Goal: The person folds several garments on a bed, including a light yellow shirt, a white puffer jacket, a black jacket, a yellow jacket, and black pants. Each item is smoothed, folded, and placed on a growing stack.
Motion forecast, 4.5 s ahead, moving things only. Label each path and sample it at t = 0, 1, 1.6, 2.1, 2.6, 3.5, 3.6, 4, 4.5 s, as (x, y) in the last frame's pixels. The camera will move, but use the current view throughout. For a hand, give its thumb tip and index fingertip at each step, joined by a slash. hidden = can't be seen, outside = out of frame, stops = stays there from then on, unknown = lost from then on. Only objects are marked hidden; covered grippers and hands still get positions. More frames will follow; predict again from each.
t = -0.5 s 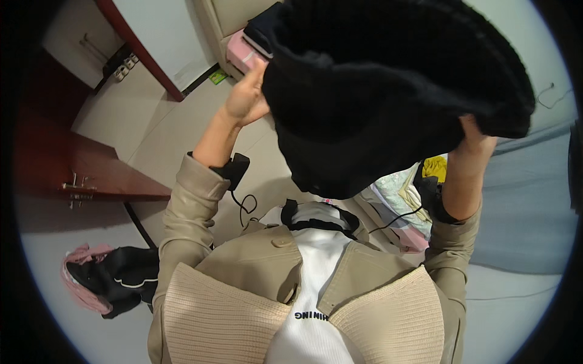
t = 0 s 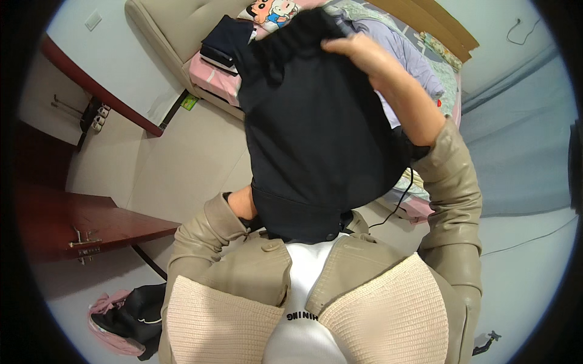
black pants: (319, 132) (278, 156) (309, 152) (308, 186) (305, 95) (310, 101) (308, 107) (308, 105) (311, 91)
left hand: (313, 177)/(322, 153) (259, 174)/(260, 147) (242, 126)/(260, 128) (263, 184)/(265, 192) (272, 53)/(271, 65) (286, 123)/(277, 128) (283, 128)/(274, 133) (302, 91)/(304, 89) (294, 91)/(296, 98)
right hand: (320, 45)/(322, 50) (349, 154)/(330, 140) (362, 122)/(353, 123) (351, 205)/(344, 196) (349, 60)/(350, 65) (338, 131)/(342, 132) (336, 136)/(340, 138) (335, 134)/(337, 140) (343, 74)/(339, 76)

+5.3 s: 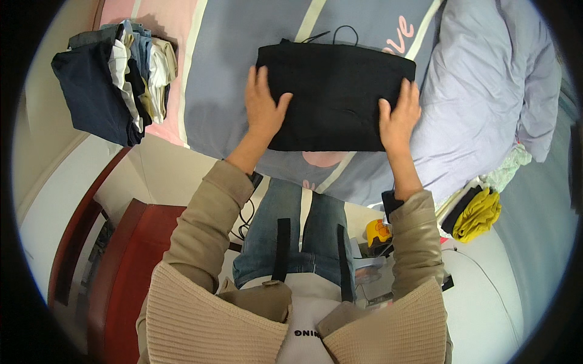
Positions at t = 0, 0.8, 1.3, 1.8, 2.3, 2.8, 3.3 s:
black pants: (333, 97) (326, 179) (446, 237) (486, 239) (488, 233) stops
left hand: (288, 93)/(264, 69) (267, 182)/(269, 158) (412, 250)/(409, 221) (469, 230)/(464, 215) (422, 211)/(409, 203) (387, 245)/(377, 233) (264, 274)/(257, 268)
right hand: (382, 102)/(405, 84) (376, 192)/(373, 184) (456, 246)/(450, 234) (483, 248)/(495, 249) (461, 205)/(476, 198) (472, 205)/(485, 197) (403, 220)/(410, 204)

